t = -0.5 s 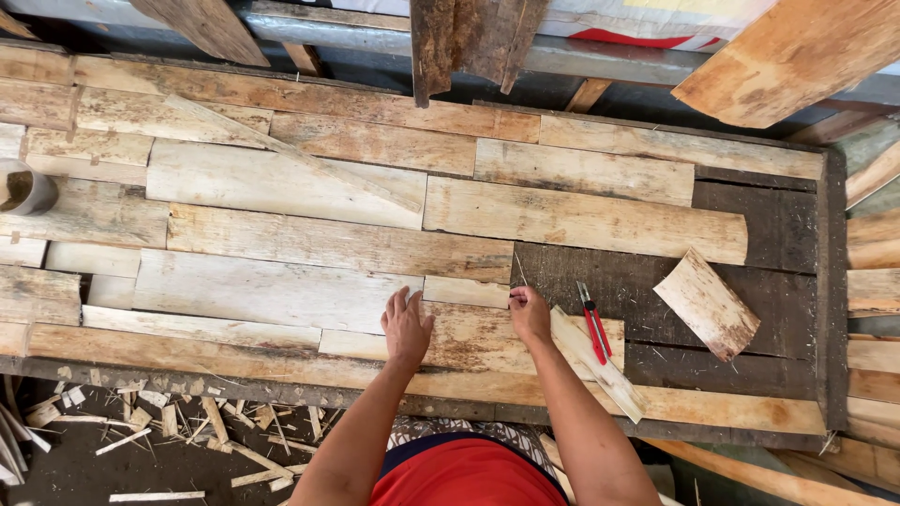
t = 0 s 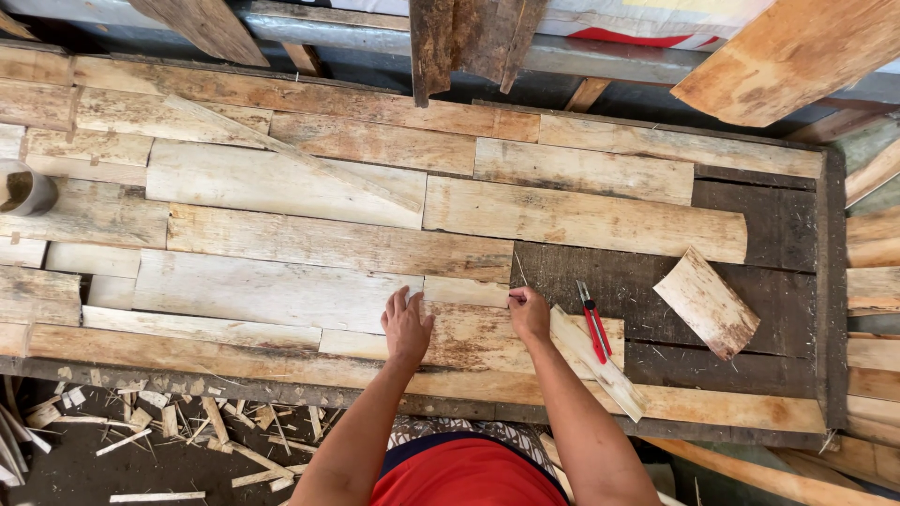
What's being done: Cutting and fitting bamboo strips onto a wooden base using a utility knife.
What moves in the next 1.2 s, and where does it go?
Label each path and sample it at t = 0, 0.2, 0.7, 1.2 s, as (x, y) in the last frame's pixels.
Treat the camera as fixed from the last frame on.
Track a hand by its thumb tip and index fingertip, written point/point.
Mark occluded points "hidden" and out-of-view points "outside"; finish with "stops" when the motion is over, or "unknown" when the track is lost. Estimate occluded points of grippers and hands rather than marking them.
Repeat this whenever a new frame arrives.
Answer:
left hand: (432, 319)/(418, 294) (433, 318)/(419, 293) (428, 333)/(452, 296) (446, 326)/(450, 296)
right hand: (507, 297)/(510, 293) (506, 298)/(511, 293) (505, 298)/(510, 293) (573, 321)/(593, 304)

